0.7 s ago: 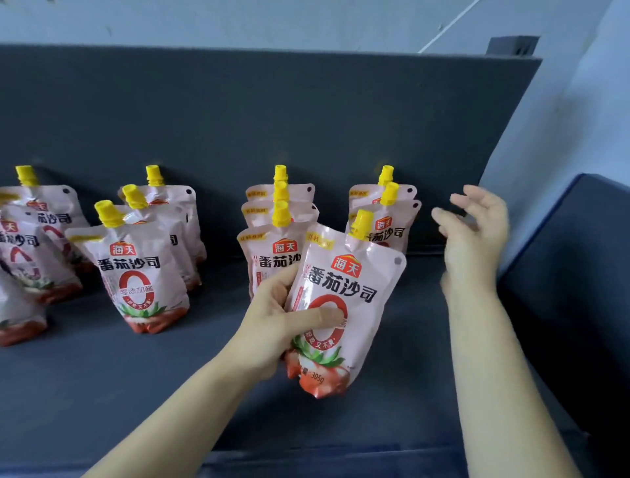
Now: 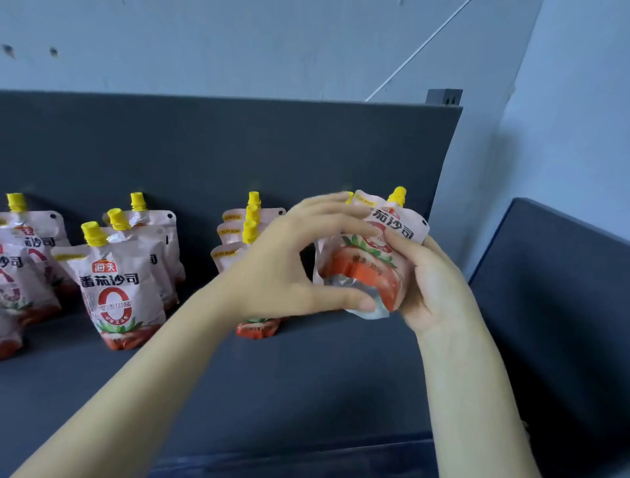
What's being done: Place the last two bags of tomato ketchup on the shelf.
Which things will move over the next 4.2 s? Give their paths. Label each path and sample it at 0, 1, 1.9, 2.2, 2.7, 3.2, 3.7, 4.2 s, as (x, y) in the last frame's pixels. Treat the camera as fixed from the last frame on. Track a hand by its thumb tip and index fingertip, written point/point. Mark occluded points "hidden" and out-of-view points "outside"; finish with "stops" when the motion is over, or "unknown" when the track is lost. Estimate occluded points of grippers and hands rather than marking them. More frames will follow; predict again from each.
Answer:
pink ketchup pouch with yellow cap: (372, 251) (396, 259) (401, 251) (390, 249) (391, 236) (359, 267) (362, 289) (348, 277)
left hand: (373, 293)/(378, 227) (320, 273)/(370, 241) (358, 258)/(354, 258) (337, 258)/(356, 258) (338, 285)/(351, 282) (365, 332)/(351, 220) (377, 333)/(362, 244) (354, 319)/(341, 256)
right hand: (381, 231)/(371, 215) (396, 247)/(389, 222) (407, 245)/(398, 224) (399, 241)/(396, 217) (392, 247)/(406, 200) (359, 281)/(380, 208) (357, 299)/(379, 226) (347, 316)/(378, 243)

